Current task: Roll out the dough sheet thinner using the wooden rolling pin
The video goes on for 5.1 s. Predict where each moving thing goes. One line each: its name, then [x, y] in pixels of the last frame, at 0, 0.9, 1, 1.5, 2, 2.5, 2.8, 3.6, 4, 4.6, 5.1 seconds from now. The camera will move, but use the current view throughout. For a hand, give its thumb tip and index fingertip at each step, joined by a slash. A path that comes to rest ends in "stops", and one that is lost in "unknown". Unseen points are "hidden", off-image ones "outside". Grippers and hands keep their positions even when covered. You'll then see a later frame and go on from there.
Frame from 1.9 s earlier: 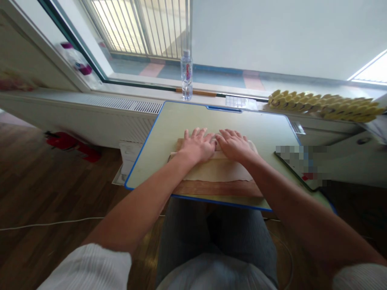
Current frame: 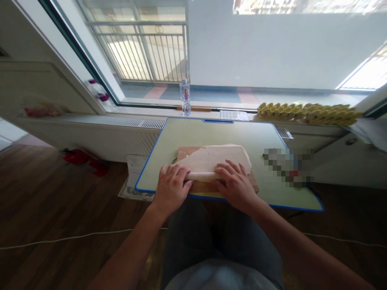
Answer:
wooden rolling pin: [203, 176] [178, 164] [176, 169] [204, 165] [203, 155] [203, 155] [204, 151] [205, 157] [205, 175] [200, 158] [200, 160]
left hand: [189, 180]/[189, 174] [179, 167]/[173, 162] [175, 172]/[170, 168] [197, 159]/[194, 157] [196, 141]/[193, 136] [197, 142]/[195, 138] [197, 137]/[194, 136] [200, 147]/[196, 141] [203, 184]/[197, 168] [196, 147]/[192, 141] [195, 151]/[193, 144]
right hand: [213, 180]/[213, 174] [181, 146]/[184, 140] [185, 152]/[186, 147] [209, 167]/[210, 162] [206, 144]/[211, 137] [207, 144]/[211, 138] [207, 138]/[211, 134] [208, 146]/[212, 138] [213, 179]/[214, 170] [200, 149]/[204, 142] [205, 150]/[207, 143]

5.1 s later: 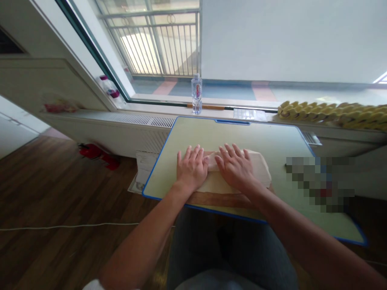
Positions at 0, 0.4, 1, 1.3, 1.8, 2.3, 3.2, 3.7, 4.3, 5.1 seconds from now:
wooden rolling pin: [212, 167] [214, 168] [214, 179] [219, 178] [217, 160] [218, 172] [219, 166] [219, 163] [216, 155] [227, 191]
left hand: [208, 158]/[204, 149] [207, 161]/[205, 150] [201, 158]/[200, 151] [202, 159]/[201, 152] [214, 147]/[209, 142] [214, 160]/[211, 151] [214, 153]/[211, 146] [216, 148]/[212, 142] [212, 138]/[207, 135] [219, 201]/[216, 181]
right hand: [218, 157]/[220, 148] [219, 160]/[221, 149] [230, 173]/[231, 174] [229, 166]/[236, 170] [221, 153]/[227, 145] [225, 161]/[227, 153] [225, 160]/[227, 150] [223, 153]/[227, 146] [221, 138]/[226, 133] [237, 204]/[239, 182]

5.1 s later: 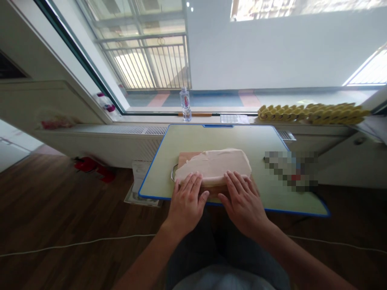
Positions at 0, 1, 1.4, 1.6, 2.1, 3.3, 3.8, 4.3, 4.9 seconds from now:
wooden rolling pin: [213, 184] [246, 152] [242, 143] [238, 141] [224, 144] [246, 140] [261, 144] [266, 184] [225, 177]
pale dough sheet: [215, 167] [217, 168] [218, 169] [218, 169] [218, 169] [214, 167] [221, 149] [222, 174] [218, 176]
left hand: [206, 192]/[203, 176] [206, 153]/[202, 150] [210, 153]/[210, 152] [215, 151]/[214, 152] [218, 153]/[216, 155] [188, 163]/[187, 166] [186, 162]/[188, 162] [191, 182]/[195, 182] [187, 187]/[185, 175]
right hand: [221, 194]/[223, 175] [246, 161]/[248, 160] [232, 147]/[238, 150] [228, 148]/[235, 150] [224, 158]/[221, 155] [249, 153]/[257, 151] [260, 158]/[266, 161] [265, 193]/[270, 197] [231, 185]/[227, 178]

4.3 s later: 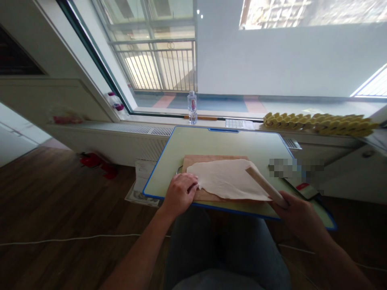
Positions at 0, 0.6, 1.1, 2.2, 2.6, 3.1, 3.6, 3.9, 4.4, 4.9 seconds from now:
wooden rolling pin: [270, 191] [229, 182] [207, 176] [202, 164] [203, 166] [203, 162] [203, 162] [207, 168] [208, 163] [208, 154]
left hand: [196, 184]/[199, 185] [191, 189]/[189, 177] [198, 173]/[197, 163] [195, 153]/[193, 156] [195, 158]/[195, 156] [195, 153]/[192, 156] [197, 154]/[193, 155] [202, 171]/[198, 167] [204, 153]/[202, 149] [203, 147]/[200, 151]
right hand: [270, 201]/[274, 205] [236, 190]/[231, 182] [213, 174]/[211, 164] [209, 153]/[211, 153] [213, 156]/[213, 157] [212, 151]/[213, 154] [213, 153]/[213, 156] [217, 161]/[219, 166] [215, 152]/[215, 149] [213, 145]/[216, 153]

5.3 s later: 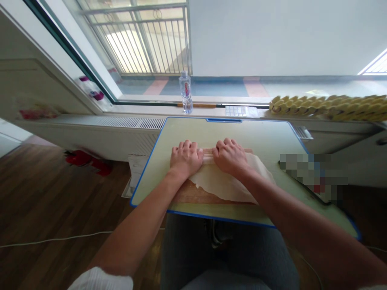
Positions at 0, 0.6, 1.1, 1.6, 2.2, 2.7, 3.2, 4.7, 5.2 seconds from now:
wooden rolling pin: [208, 160] [207, 153] [207, 158] [197, 166] [188, 156] [192, 165] [194, 155] [186, 175] [229, 164]
left hand: [201, 150]/[197, 149] [199, 141]/[197, 146] [206, 149]/[199, 150] [198, 173]/[191, 169] [182, 145]/[180, 143] [186, 161]/[186, 150] [186, 144]/[187, 137] [176, 178]/[179, 170] [188, 158]/[187, 152]
right hand: [216, 148]/[219, 150] [214, 139]/[217, 147] [215, 147]/[218, 150] [207, 153]/[209, 151] [189, 140]/[190, 139] [195, 159]/[197, 151] [197, 145]/[200, 137] [192, 190]/[191, 173] [240, 175]/[239, 170]

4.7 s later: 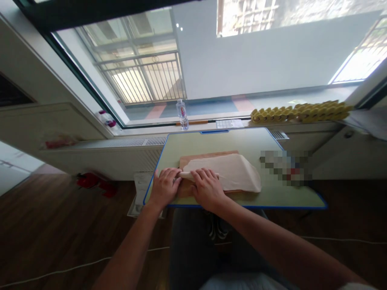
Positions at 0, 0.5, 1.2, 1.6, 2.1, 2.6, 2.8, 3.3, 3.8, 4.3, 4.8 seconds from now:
wooden rolling pin: [187, 175] [220, 163] [240, 149] [239, 146] [217, 142] [230, 148] [231, 149] [233, 160] [224, 159] [227, 160] [229, 163]
pale dough sheet: [224, 172] [217, 172] [223, 173] [223, 173] [207, 167] [207, 167] [206, 166] [207, 168] [209, 169] [207, 172] [207, 172]
left hand: [179, 178]/[181, 172] [188, 162]/[187, 158] [194, 166]/[192, 163] [194, 163]/[194, 162] [175, 163]/[175, 160] [214, 168]/[211, 159] [226, 171]/[222, 160] [224, 184]/[219, 170] [213, 153]/[212, 149] [219, 146]/[216, 147] [221, 152]/[220, 147]
right hand: [193, 185]/[191, 173] [230, 170]/[229, 167] [240, 159]/[242, 159] [240, 157]/[242, 158] [221, 151]/[221, 150] [233, 158]/[234, 157] [236, 160]/[237, 160] [240, 168]/[241, 167] [240, 164]/[235, 159] [235, 149]/[234, 145] [238, 152]/[237, 147]

